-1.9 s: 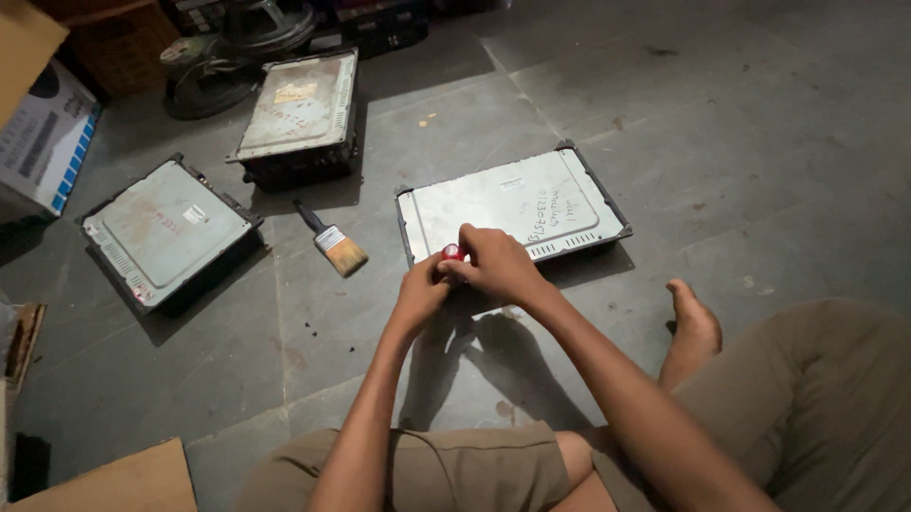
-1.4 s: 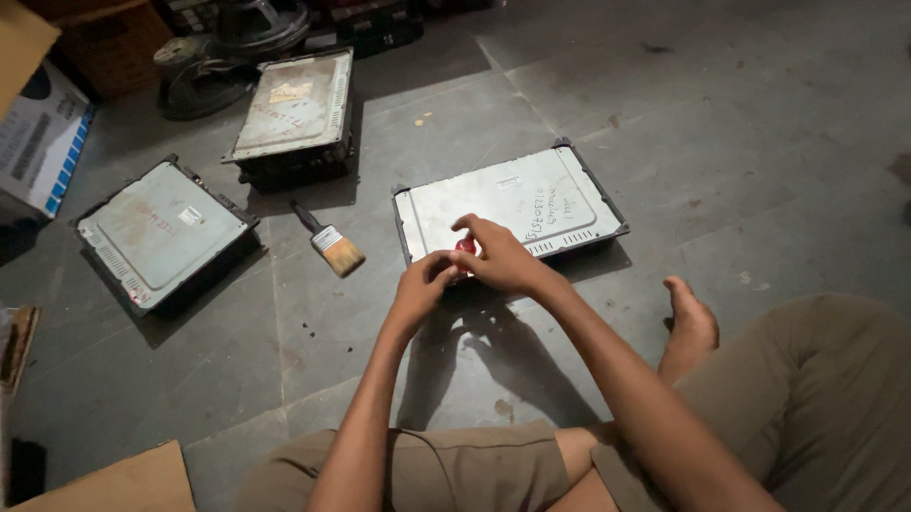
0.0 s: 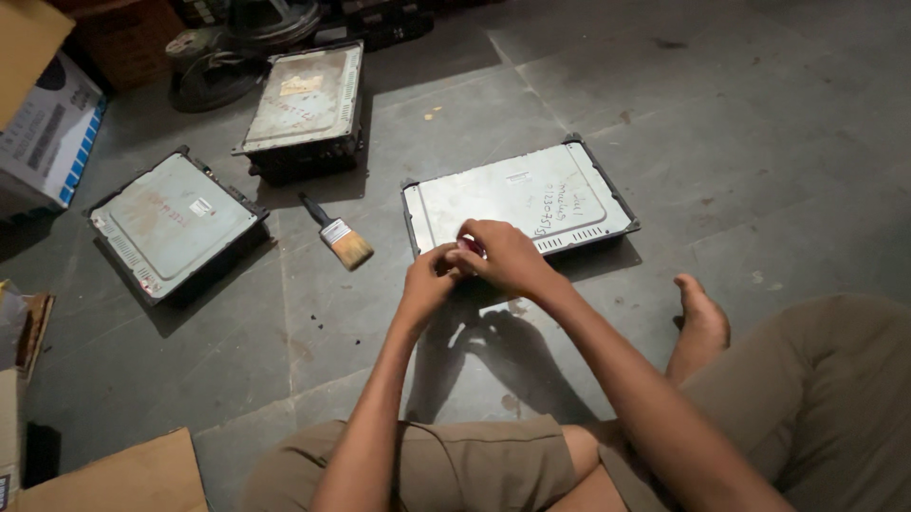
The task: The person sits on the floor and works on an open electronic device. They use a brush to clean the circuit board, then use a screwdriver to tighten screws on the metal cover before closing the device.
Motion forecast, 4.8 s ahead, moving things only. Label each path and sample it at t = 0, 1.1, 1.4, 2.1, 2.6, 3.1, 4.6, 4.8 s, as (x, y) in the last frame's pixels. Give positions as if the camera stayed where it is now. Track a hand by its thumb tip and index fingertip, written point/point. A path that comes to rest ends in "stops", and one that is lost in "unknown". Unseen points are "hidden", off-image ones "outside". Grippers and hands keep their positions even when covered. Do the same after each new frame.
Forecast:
stubby red-handled screwdriver: (471, 246) (458, 245) (451, 250) (458, 245) stops

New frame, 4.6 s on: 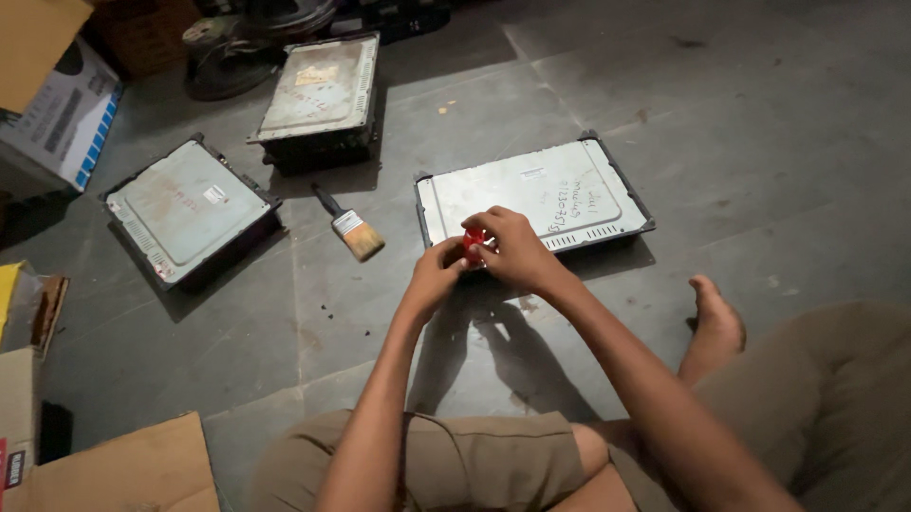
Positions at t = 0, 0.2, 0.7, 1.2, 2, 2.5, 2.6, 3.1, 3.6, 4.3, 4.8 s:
right hand: (473, 248)/(466, 226) (475, 246)/(478, 231) (474, 244)/(466, 230) (476, 249)/(464, 229) (479, 245)/(469, 216) (478, 244)/(474, 217) (479, 243)/(478, 215) (479, 240)/(474, 208) (474, 238)/(470, 213) stops

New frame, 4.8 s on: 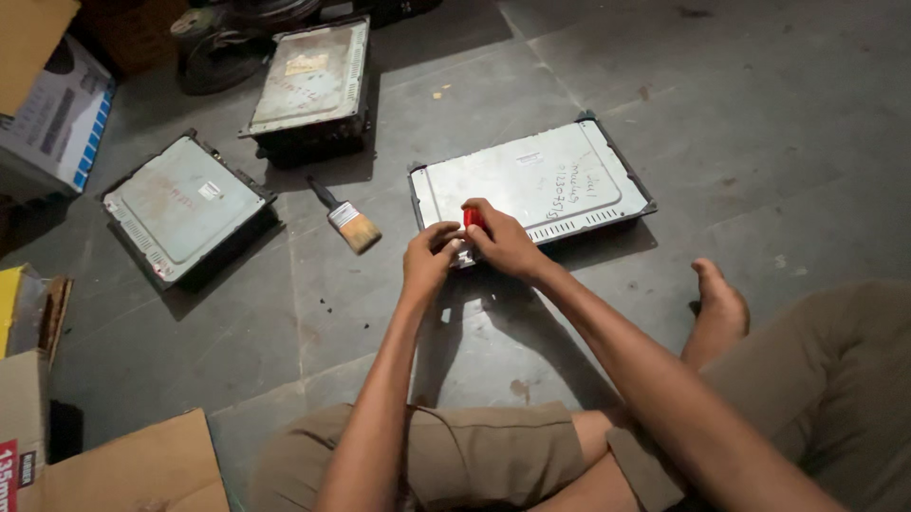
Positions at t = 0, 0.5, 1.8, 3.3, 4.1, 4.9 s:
stubby red-handled screwdriver: (471, 220) (468, 220) (396, 278) (401, 290) stops
black-handled paintbrush: (343, 215) (343, 215) (343, 215) (459, 194) (606, 119) (433, 221)
left hand: (455, 243)/(456, 226) (443, 245)/(450, 229) (378, 269)/(375, 260) (380, 203)/(387, 189) (401, 202)/(392, 198) (432, 266)/(426, 267)
right hand: (472, 226)/(468, 205) (468, 231)/(464, 207) (472, 221)/(473, 223) (517, 156)/(524, 119) (587, 122)/(594, 135) (465, 189)/(460, 197)

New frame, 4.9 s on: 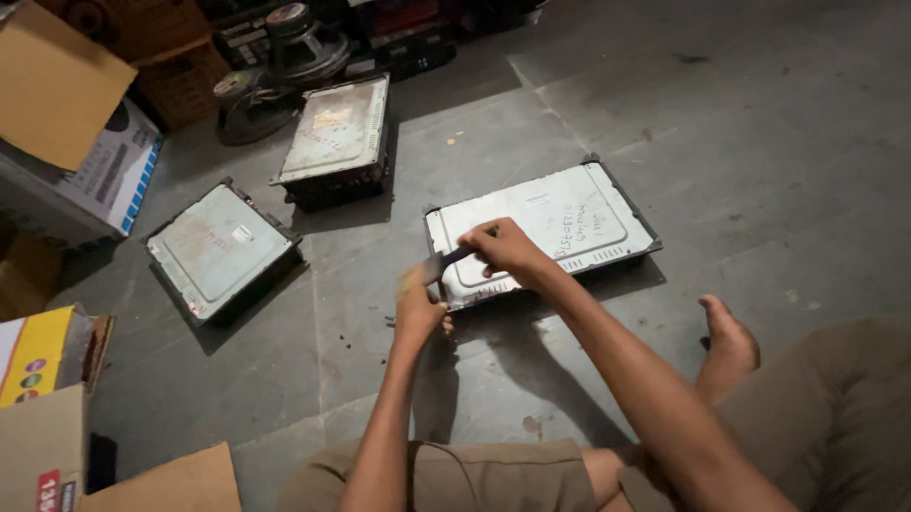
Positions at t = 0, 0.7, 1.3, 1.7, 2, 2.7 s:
black-handled paintbrush: (444, 262) (471, 243) (477, 244) (447, 272) (446, 276) (514, 258)
left hand: (445, 304)/(440, 305) (448, 306)/(437, 294) (376, 255)/(402, 257) (374, 251)/(397, 253) (374, 252)/(397, 254) (367, 258)/(401, 256)
right hand: (475, 231)/(470, 238) (483, 233)/(477, 230) (470, 241)/(476, 243) (478, 247)/(471, 252) (480, 250)/(481, 256) (530, 213)/(535, 221)

